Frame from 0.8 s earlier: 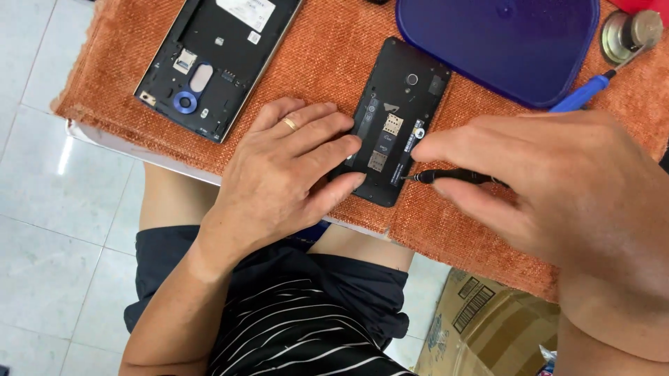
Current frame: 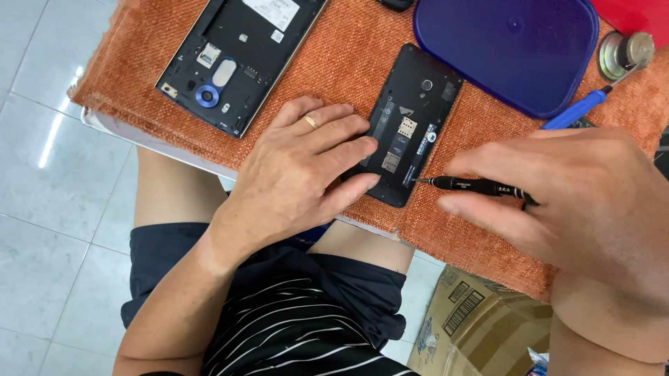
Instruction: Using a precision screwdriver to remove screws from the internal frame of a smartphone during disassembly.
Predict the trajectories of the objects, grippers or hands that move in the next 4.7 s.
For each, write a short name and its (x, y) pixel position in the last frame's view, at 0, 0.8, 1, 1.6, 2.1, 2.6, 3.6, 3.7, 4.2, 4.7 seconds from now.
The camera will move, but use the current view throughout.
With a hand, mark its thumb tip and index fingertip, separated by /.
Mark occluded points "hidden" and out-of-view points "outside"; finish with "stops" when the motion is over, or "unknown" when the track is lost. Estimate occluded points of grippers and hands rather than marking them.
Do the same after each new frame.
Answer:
right hand: (444, 199)/(451, 177) (453, 194)/(462, 198) (460, 187)/(434, 174) (453, 190)/(466, 198) (461, 183)/(437, 173) (442, 199)/(448, 176) (461, 186)/(431, 167) (444, 194)/(435, 168) (444, 193)/(461, 181) (455, 183)/(440, 175)

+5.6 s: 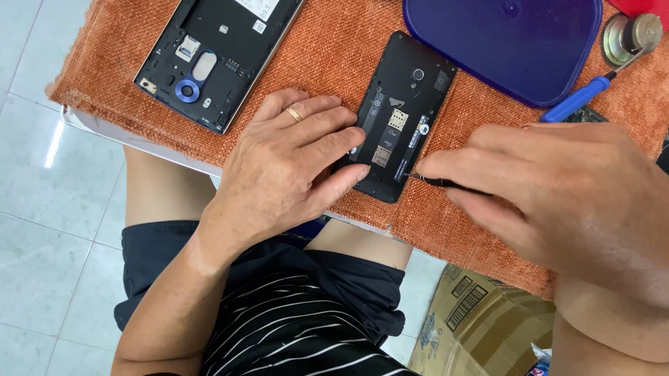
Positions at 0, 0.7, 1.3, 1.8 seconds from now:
right hand: (453, 186)/(422, 167) (443, 177)/(424, 163) (437, 182)/(424, 162) (450, 177)/(456, 194)

